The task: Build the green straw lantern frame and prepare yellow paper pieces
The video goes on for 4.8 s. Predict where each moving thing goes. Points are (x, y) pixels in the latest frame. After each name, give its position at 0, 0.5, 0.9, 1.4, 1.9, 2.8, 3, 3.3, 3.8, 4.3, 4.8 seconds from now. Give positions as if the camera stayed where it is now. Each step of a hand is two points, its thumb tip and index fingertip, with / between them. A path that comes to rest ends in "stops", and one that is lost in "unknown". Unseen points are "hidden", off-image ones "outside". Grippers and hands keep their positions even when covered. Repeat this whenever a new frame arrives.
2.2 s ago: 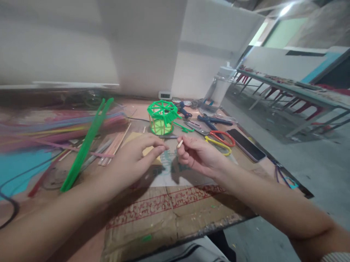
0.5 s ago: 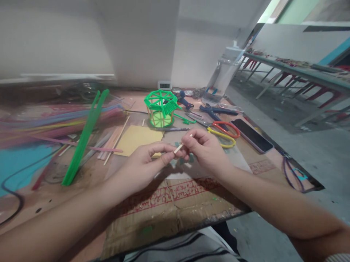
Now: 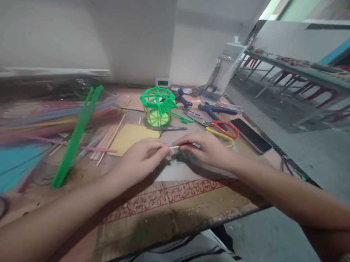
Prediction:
short wooden stick: (174, 148) (177, 143) (174, 142) (173, 143) (162, 135) (155, 132) (154, 131) (152, 131) (166, 129) (152, 142) hidden
left hand: (172, 148)/(170, 160) (168, 152)/(168, 151) (166, 168)/(176, 160) (167, 165)/(176, 158) (142, 141)/(131, 142) (141, 146)/(135, 147) unknown
right hand: (180, 148)/(174, 151) (184, 143)/(185, 145) (180, 140)/(181, 142) (176, 140)/(176, 142) (162, 140)/(156, 140) (152, 142)/(147, 148) (151, 145)/(146, 150) (149, 135)/(148, 137) (163, 126)/(165, 126) (148, 137)/(154, 140) (149, 146)/(149, 150)

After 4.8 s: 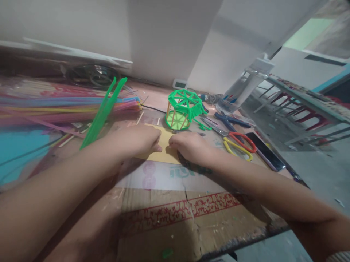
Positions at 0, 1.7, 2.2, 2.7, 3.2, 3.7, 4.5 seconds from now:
short wooden stick: hidden (187, 134) (220, 132) (207, 140) (194, 148) (193, 148) (187, 147)
left hand: (160, 148)/(152, 147) (187, 140)/(177, 149) (219, 137)/(207, 145) (186, 153)/(189, 153) (189, 167)/(188, 161) (180, 176)/(188, 170) (184, 175)/(192, 164)

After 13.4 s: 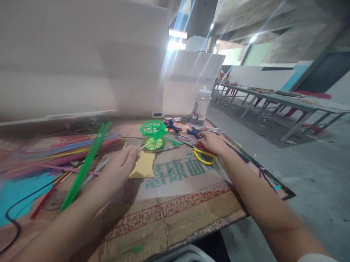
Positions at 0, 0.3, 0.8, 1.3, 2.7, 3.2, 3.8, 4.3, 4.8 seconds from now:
short wooden stick: (142, 148) (146, 149) (146, 147) (147, 149) (148, 151) (148, 152) (150, 156) (144, 152) (140, 149)
red and yellow scissors: (199, 150) (197, 149) (185, 152) (168, 168) (159, 172) (164, 171) (162, 172) (162, 168) (192, 145)
left hand: (137, 149)/(137, 161) (143, 152)/(144, 158) (142, 150)/(143, 156) (144, 154)/(149, 154) (145, 156)/(149, 158) (146, 157)/(147, 162) (146, 162)/(143, 171) (142, 156)/(143, 159) (114, 146)/(115, 149)
right hand: (200, 139)/(199, 136) (199, 154)/(194, 145) (179, 158)/(178, 148) (163, 179)/(161, 164) (162, 182)/(159, 167) (159, 175)/(161, 170) (159, 178)/(162, 170) (158, 173)/(165, 172) (188, 145)/(191, 137)

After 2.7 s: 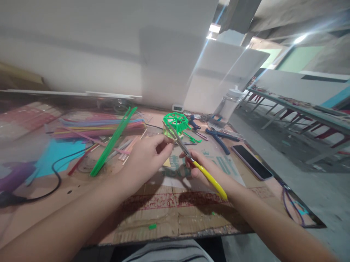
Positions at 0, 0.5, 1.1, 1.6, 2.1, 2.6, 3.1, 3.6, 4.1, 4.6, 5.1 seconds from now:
short wooden stick: (172, 141) (171, 142) (173, 147) (167, 142) (163, 138) (159, 135) stops
red and yellow scissors: (194, 162) (196, 163) (197, 163) (195, 160) (221, 144) (217, 149) (212, 148) (219, 149) stops
long wooden stick: (142, 136) (142, 136) (142, 136) (142, 136) (142, 136) (140, 140) (138, 144) (145, 127) (192, 132) (198, 142) (193, 153)
left hand: (172, 145)/(174, 148) (172, 146)/(171, 151) (171, 151)/(167, 159) (167, 144)/(166, 148) (140, 129)/(138, 133) (152, 130)/(150, 131) (141, 146)/(139, 148) (145, 129)/(141, 135) (175, 153)/(177, 152) (177, 163)/(180, 166) (184, 164)/(178, 172)
right hand: (188, 173)/(181, 159) (182, 167)/(182, 163) (182, 169)/(182, 163) (179, 164)/(184, 165) (209, 145)/(212, 137) (214, 151)/(215, 144) (210, 148)/(211, 142) (213, 143)/(214, 138) (202, 136)/(193, 131) (205, 132)/(201, 136) (190, 147)/(189, 148)

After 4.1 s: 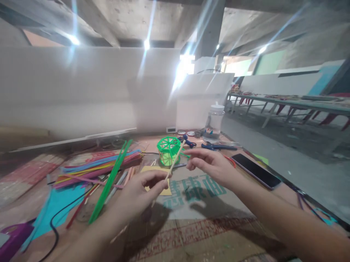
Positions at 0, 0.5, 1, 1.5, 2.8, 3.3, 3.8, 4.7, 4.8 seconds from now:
long wooden stick: (176, 160) (181, 169) (177, 183) (172, 182) (152, 171) (152, 169) (153, 170) (157, 182) (153, 182)
dark blue cutting pliers: (215, 147) (215, 147) (215, 147) (215, 147) (209, 146) (211, 140) (213, 133) (169, 188) (170, 184)
left hand: (167, 181)/(170, 179) (173, 191)/(177, 193) (178, 192)/(175, 201) (175, 186)/(180, 177) (157, 173)/(163, 172) (157, 170)/(163, 171) (158, 172)/(166, 173) (183, 195)/(172, 171) (178, 193)/(169, 172)
right hand: (188, 160)/(181, 156) (187, 157)/(188, 160) (176, 174)/(179, 174) (179, 164)/(181, 168) (210, 155)/(214, 151) unknown

